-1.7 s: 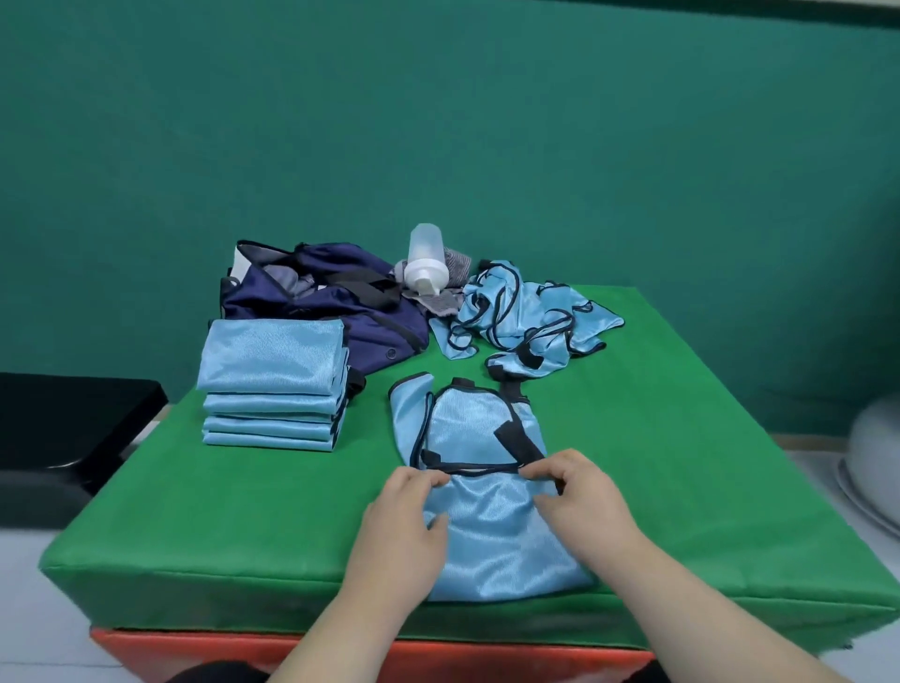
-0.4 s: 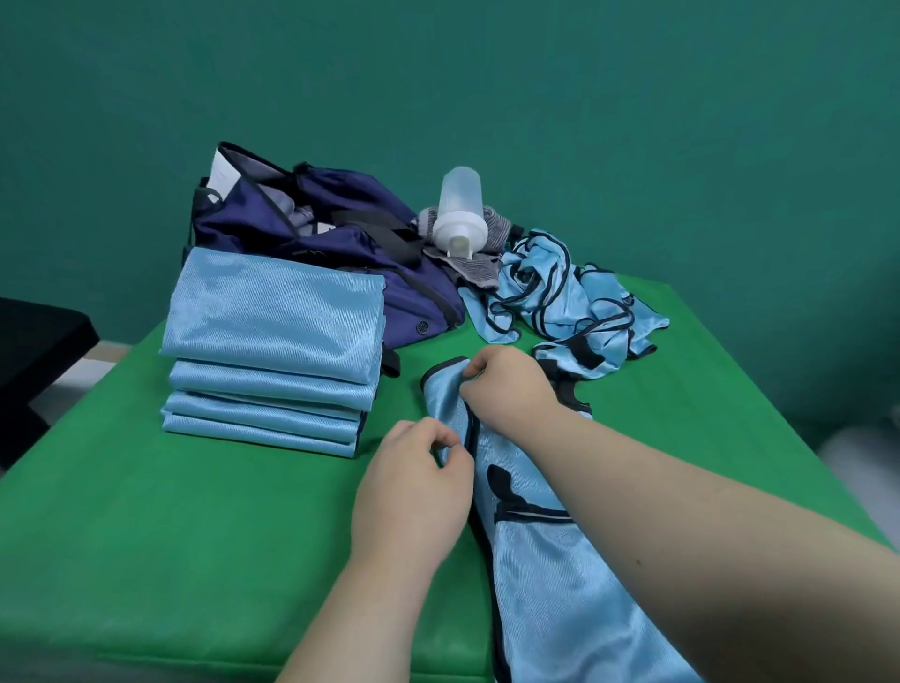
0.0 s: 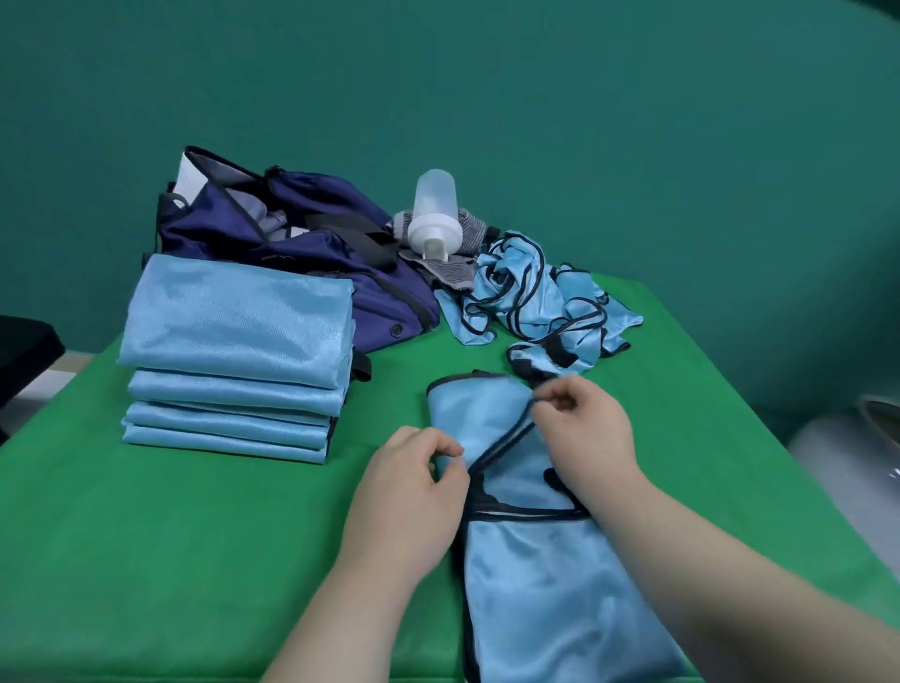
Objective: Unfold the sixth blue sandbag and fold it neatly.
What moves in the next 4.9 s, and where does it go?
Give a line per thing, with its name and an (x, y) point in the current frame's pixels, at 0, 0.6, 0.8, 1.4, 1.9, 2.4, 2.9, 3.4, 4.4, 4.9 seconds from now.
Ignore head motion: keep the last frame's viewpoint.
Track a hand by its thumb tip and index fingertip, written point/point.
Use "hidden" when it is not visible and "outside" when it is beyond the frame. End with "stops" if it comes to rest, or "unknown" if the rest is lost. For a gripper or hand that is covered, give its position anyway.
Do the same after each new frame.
light blue sports bib with black trim: (532, 532) (543, 536) (542, 537) (554, 536) (556, 539) (558, 539) (570, 554) (563, 549) (575, 529) (543, 493)
left hand: (458, 454)/(464, 457) (482, 461)/(491, 450) (484, 462)/(495, 453) (532, 482)/(514, 467) (539, 499)/(515, 474) (537, 503)/(527, 474) (560, 545)/(579, 553) (540, 524)/(546, 520) (525, 438)/(529, 426) (504, 397)/(512, 389)
right hand: (542, 407)/(534, 399) (540, 421)/(556, 413) (551, 423)/(553, 407) (588, 434)/(586, 412) (594, 421)/(604, 419) (614, 536)/(618, 507) (614, 547)/(629, 487) (612, 545)/(618, 483) (619, 471)/(660, 458) (577, 423)/(582, 415)

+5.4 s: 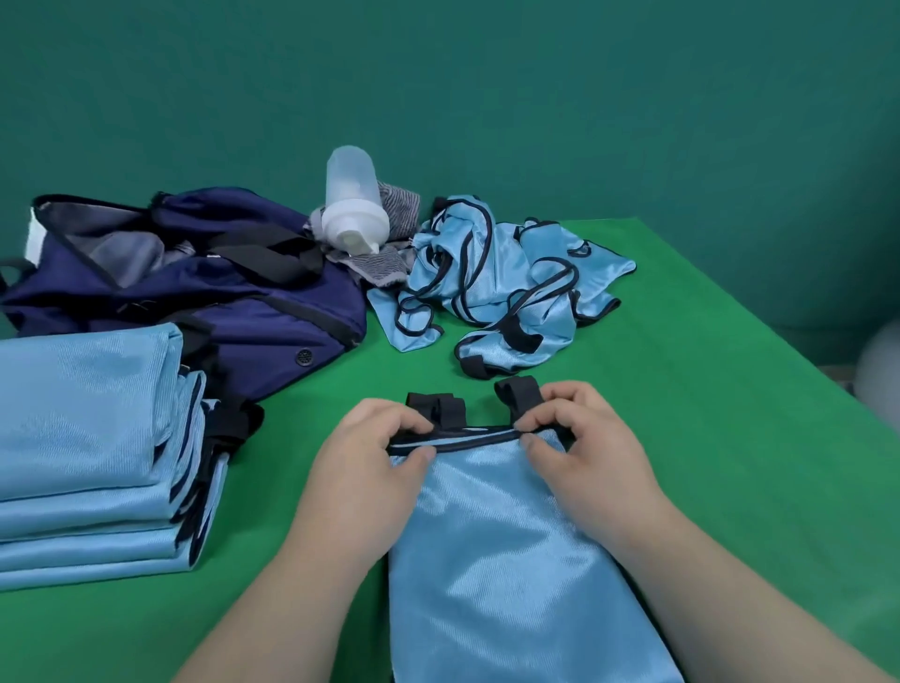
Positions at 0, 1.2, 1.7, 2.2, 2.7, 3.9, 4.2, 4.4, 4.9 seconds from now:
light blue sports bib with black trim: (499, 556) (484, 581) (494, 569) (503, 580) (495, 555) (495, 582) (515, 585) (492, 579) (498, 586)
left hand: (427, 450)/(433, 438) (473, 514)/(471, 417) (497, 607)/(479, 476) outside/(501, 615) outside/(486, 638) (418, 557)/(393, 498) (484, 614)/(490, 554) (475, 608)/(474, 515) (498, 639)/(477, 566)
right hand: (520, 438)/(516, 438) (502, 533)/(487, 443) (507, 527)/(492, 457) outside/(534, 604) (608, 618)/(587, 606) (563, 519)/(576, 460) (566, 521)/(570, 470) (512, 593)/(500, 538) (524, 627)/(503, 501)

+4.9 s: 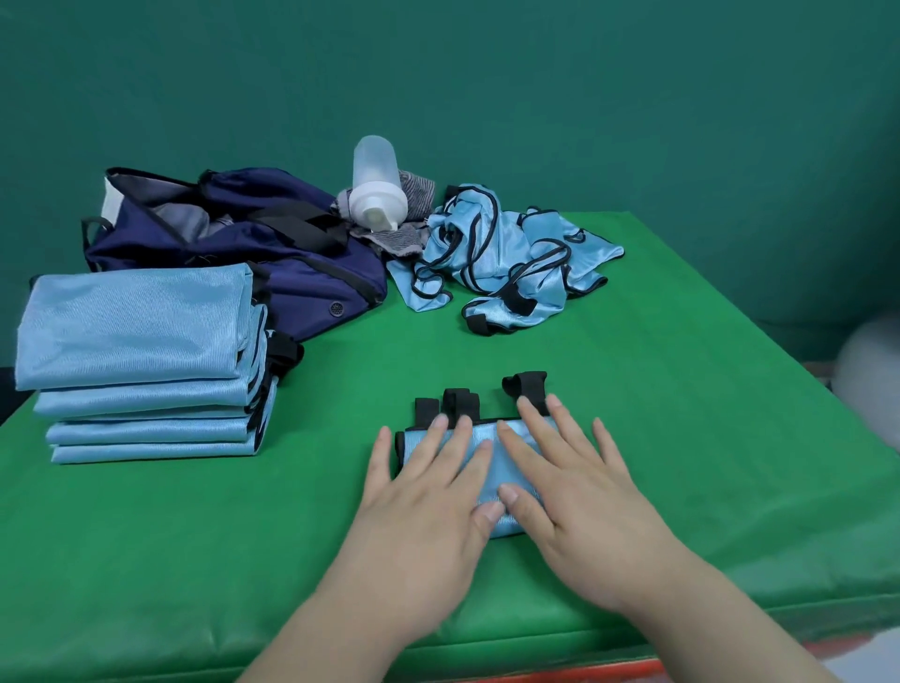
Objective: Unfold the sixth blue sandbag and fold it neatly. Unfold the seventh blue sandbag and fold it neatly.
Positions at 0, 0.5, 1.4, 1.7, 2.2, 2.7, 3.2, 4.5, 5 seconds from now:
light blue sports bib with black trim: (492, 475) (488, 480) (108, 575) (53, 572) (100, 557) stops
light blue sports bib with black trim: (537, 276) (537, 276) (537, 276) (537, 276) (537, 276) (537, 276) (537, 276) (590, 363) (564, 491)
left hand: (491, 505)/(475, 467) (496, 511)/(472, 427) (46, 671)/(98, 514) outside/(58, 500) outside/(44, 522) (394, 517)/(367, 413) (469, 363)/(437, 316) (523, 435)/(508, 391) (502, 454)/(494, 452)
right hand: (509, 479)/(498, 412) (511, 514)/(508, 419) (103, 673)/(217, 577) (69, 637)/(181, 545) (127, 668)/(200, 475) (410, 485)/(441, 376) (536, 351)/(547, 283) (538, 396)/(559, 407) (547, 451)/(566, 454)

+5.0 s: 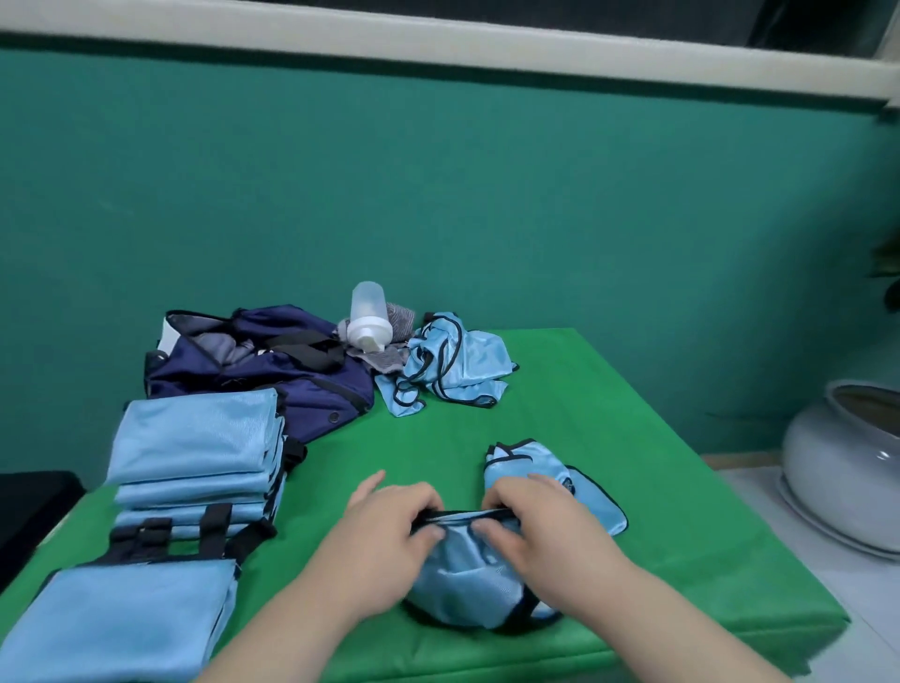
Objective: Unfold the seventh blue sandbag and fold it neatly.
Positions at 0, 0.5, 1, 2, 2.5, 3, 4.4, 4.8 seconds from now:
light blue sports bib with black trim: (492, 549) (439, 573) (444, 597) outside outside outside outside outside
left hand: (444, 520)/(439, 518) (347, 429)/(372, 423) (396, 416)/(363, 414) (396, 563)/(409, 572) outside (312, 534)/(285, 605) (51, 352)/(61, 378) (314, 551)/(335, 545)
right hand: (471, 515)/(484, 517) (515, 447)/(533, 446) (540, 400)/(568, 399) (443, 551)/(477, 520) outside outside (745, 542)/(777, 578) (638, 589)/(628, 583)

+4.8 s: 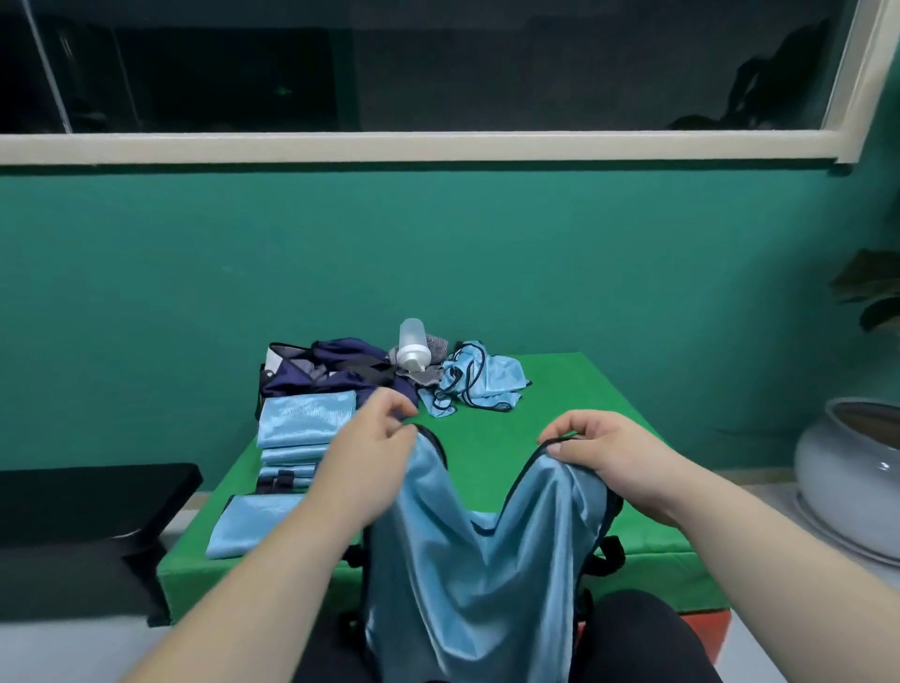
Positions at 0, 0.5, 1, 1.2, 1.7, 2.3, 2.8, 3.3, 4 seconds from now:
light blue sports bib with black trim: (478, 577) (504, 610) (489, 632) (483, 639) (486, 668) (472, 682) outside (486, 676) (475, 463)
left hand: (408, 427)/(417, 420) (501, 515)/(510, 517) (500, 544)/(492, 551) (488, 532)/(487, 548) (497, 562)/(507, 570) (496, 574)/(494, 552) (490, 588)/(485, 588) (489, 564)/(481, 570) (288, 336)/(310, 329)
right hand: (547, 453)/(543, 450) (509, 490)/(492, 489) (519, 506)/(489, 484) (521, 522)/(490, 489) (514, 573)/(507, 483) (489, 573)/(503, 487) (515, 586)/(497, 491) (518, 561)/(510, 569) (671, 326)/(658, 327)

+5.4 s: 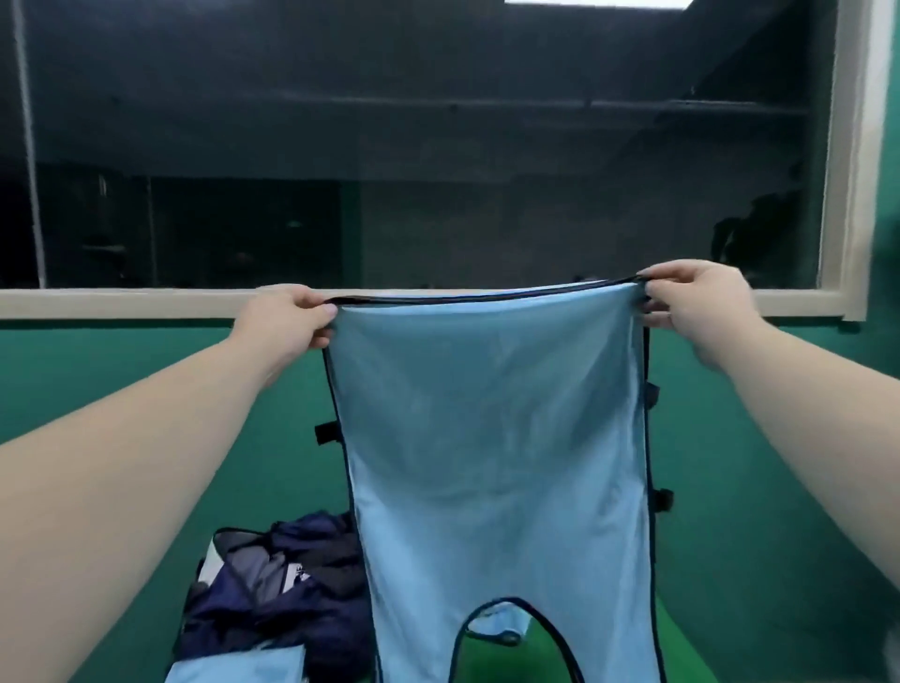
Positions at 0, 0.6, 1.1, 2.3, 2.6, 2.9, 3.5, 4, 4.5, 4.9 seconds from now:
light blue sports bib with black trim: (499, 479) (531, 619) outside outside outside outside outside outside outside outside
left hand: (331, 311)/(332, 310) (339, 562)/(336, 567) outside (400, 623)/(405, 629) (402, 637)/(401, 638) outside outside outside outside outside
right hand: (652, 292)/(639, 283) (777, 557)/(764, 548) outside (624, 640)/(622, 646) (616, 661)/(621, 645) outside outside outside outside outside

